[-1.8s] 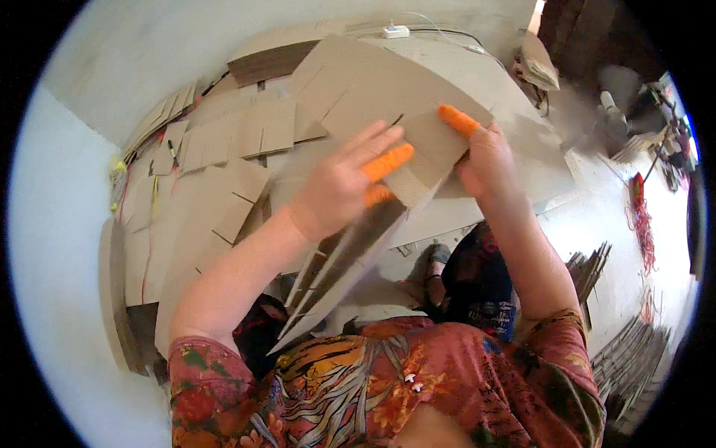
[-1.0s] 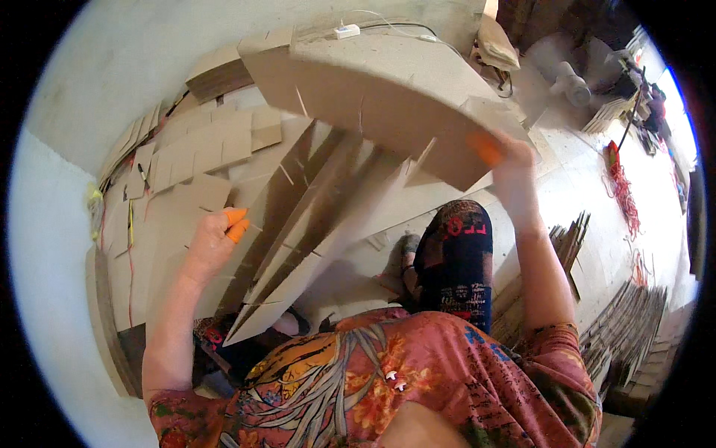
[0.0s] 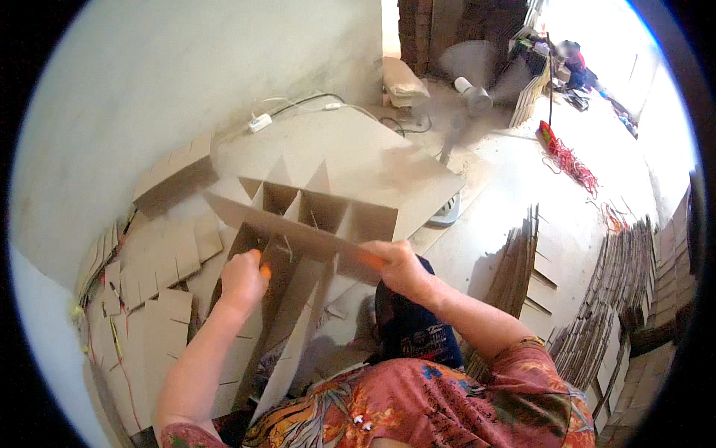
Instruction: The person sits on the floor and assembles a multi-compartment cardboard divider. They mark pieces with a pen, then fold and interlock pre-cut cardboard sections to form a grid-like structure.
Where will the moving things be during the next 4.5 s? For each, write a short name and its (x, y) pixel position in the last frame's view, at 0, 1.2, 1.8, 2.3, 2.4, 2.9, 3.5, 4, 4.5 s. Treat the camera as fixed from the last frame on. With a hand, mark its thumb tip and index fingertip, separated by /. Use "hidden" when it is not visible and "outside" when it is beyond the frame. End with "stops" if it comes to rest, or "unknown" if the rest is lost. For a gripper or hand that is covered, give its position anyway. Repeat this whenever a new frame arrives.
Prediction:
cardboard divider grid: (285, 274) (279, 263) (275, 260) (274, 259) (271, 260) (270, 260) (268, 259) (270, 254) (270, 250)
slotted cardboard strip: (293, 237) (288, 232) (285, 228) (284, 227) stops
left hand: (266, 269)/(259, 268) (198, 270)/(189, 245) (196, 269)/(194, 260) (196, 269)/(194, 267) (195, 270)/(193, 268) (188, 266)/(189, 260) (193, 279)/(194, 272) (198, 286)/(196, 275) (197, 285)/(194, 275)
right hand: (367, 261)/(359, 254) (362, 250)/(333, 229) (358, 252)/(330, 229) (354, 248)/(328, 226) (353, 247)/(327, 225) (353, 240)/(328, 221) (353, 238)/(327, 218) (353, 242)/(329, 220) (350, 243)/(328, 219)

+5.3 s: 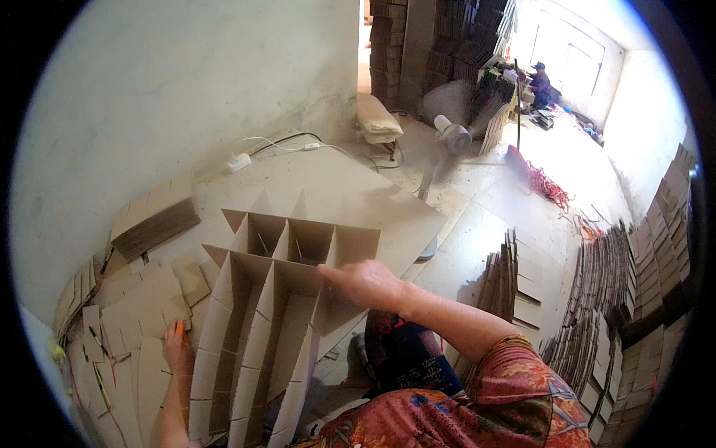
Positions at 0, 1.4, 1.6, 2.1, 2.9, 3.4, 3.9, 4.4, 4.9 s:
cardboard divider grid: (271, 305) (301, 316) (301, 316) (301, 316) (301, 316) (257, 353) (254, 342) (253, 313) (306, 285)
slotted cardboard strip: (145, 310) (130, 294) (176, 307) (254, 249) (270, 301) (268, 304) (281, 307) (285, 269) (275, 276)
left hand: (183, 334)/(180, 323) (153, 317)/(149, 303) (203, 356)/(192, 332) (165, 299)/(145, 273) (205, 304)/(198, 297) (260, 340)/(251, 332) (214, 315)/(206, 313) (175, 319)/(164, 297) (164, 312)/(162, 309)
right hand: (347, 288)/(322, 266) (299, 306)/(295, 277) (267, 318)/(256, 310) (361, 273)/(351, 260) (350, 312)/(341, 277) (363, 324)/(326, 302) (362, 322)/(327, 305) (360, 285)/(327, 270) (338, 286)/(331, 256)

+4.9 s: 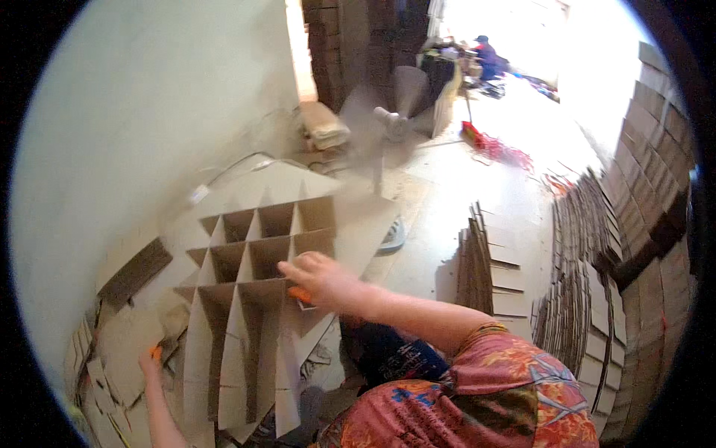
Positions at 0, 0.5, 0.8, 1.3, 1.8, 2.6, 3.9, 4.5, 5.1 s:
cardboard divider grid: (252, 291) (212, 370) (212, 370) (212, 370) (242, 335) (248, 298) (256, 289) stops
slotted cardboard strip: (246, 293) hidden hidden hidden (251, 273) stops
slotted cardboard strip: (129, 347) (204, 324) (189, 335) (211, 323) (237, 346) (234, 321) (246, 313) stops
slotted cardboard strip: hidden hidden (124, 380) (124, 380) (124, 380) (134, 353) (145, 360) stops
left hand: (158, 348)/(156, 346) (257, 382)/(238, 356) (145, 308)/(123, 288) (147, 312)/(147, 307) (177, 337)/(173, 334) (167, 344)/(164, 338) (189, 388)/(188, 379) stops
right hand: (299, 290)/(285, 264) (281, 325)/(269, 316) (311, 293)/(297, 286) (292, 301)/(288, 295) (322, 327)/(310, 303) (305, 309)/(281, 294) (340, 333)/(343, 321) (344, 331)/(340, 316) (346, 210)/(350, 173)

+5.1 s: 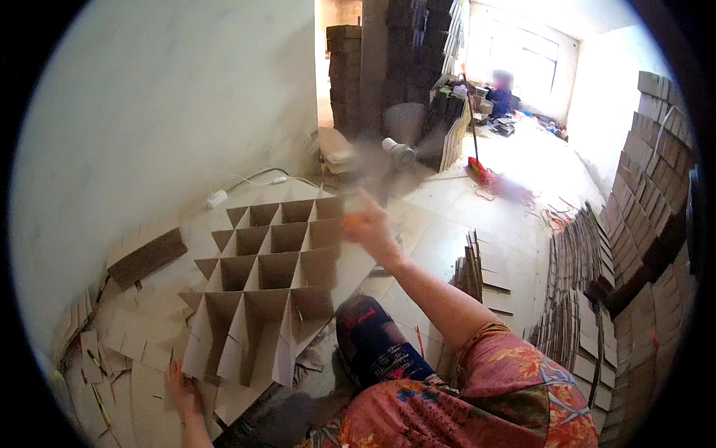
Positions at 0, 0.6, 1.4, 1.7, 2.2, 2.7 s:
right hand: (351, 219)/(356, 189) (342, 236)/(348, 207) (341, 235)/(347, 209) (343, 236)/(348, 209) stops

